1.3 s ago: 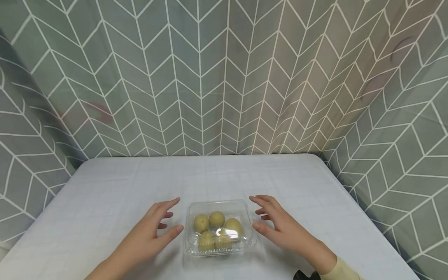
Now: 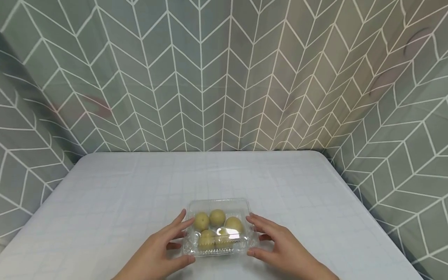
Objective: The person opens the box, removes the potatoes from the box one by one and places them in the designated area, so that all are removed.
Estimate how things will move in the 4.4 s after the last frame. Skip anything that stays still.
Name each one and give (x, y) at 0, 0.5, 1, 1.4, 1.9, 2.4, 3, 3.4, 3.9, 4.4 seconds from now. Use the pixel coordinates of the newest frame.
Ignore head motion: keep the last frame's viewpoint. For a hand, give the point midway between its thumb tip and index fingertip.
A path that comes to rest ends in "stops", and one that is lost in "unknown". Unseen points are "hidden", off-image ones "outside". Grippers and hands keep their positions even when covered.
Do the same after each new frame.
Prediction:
left hand: (194, 240) (193, 238) (191, 235) (190, 235) (189, 234) (188, 233) (187, 229) (187, 227) (188, 217) (189, 199)
right hand: (247, 238) (246, 237) (245, 237) (245, 235) (245, 235) (245, 234) (245, 234) (246, 229) (249, 216) (248, 194)

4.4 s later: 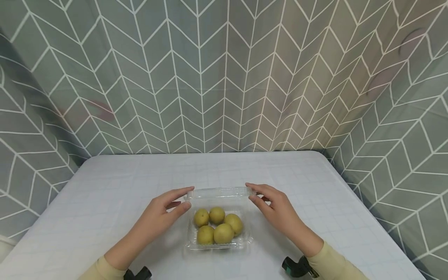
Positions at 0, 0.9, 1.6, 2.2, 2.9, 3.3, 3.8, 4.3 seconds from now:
left hand: (189, 198) (189, 193) (188, 191) (185, 193) (184, 209) (183, 225) (186, 231) (187, 233)
right hand: (247, 193) (242, 184) (240, 189) stops

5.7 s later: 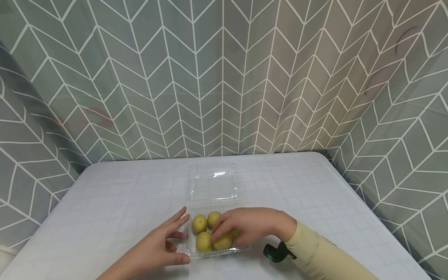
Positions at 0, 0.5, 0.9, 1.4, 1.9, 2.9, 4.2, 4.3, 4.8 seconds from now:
round yellow potato: (223, 240) (223, 236) (221, 228) (227, 216) (242, 203) (268, 189) (287, 181) stops
right hand: (221, 246) (220, 244) (219, 235) (225, 221) (240, 207) (266, 191) (286, 181) stops

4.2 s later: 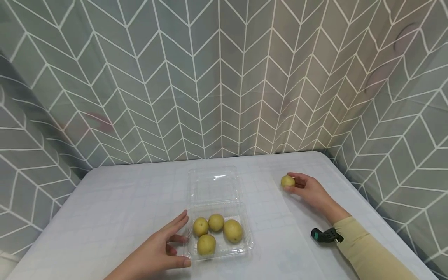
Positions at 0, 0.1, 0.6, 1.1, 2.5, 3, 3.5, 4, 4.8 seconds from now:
right hand: (286, 182) (288, 181) (288, 182) (289, 181) (284, 178) (265, 186) (251, 195) (236, 207) (228, 221)

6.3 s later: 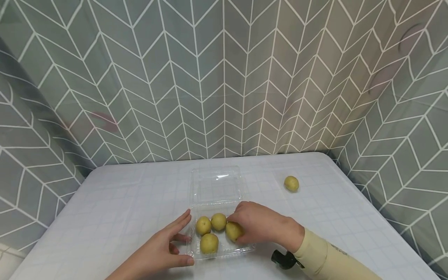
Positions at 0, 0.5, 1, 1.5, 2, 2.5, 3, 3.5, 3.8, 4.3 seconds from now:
oval yellow potato: (234, 230) (232, 222) (241, 206) (252, 199) (264, 193) (279, 184) (295, 178) (307, 174) (312, 175) (317, 176)
right hand: (235, 237) (228, 225) (237, 211) (249, 203) (262, 196) (277, 187) (294, 180) (306, 175) (310, 175) (315, 176)

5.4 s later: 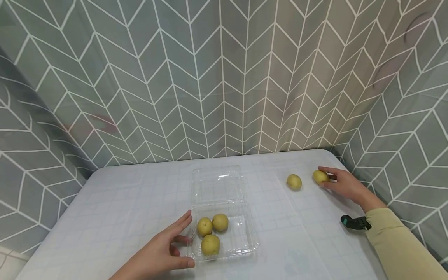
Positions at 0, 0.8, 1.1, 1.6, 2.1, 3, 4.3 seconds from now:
right hand: (321, 178) (329, 178) (330, 176) (319, 173) (302, 174) (266, 186) (224, 213)

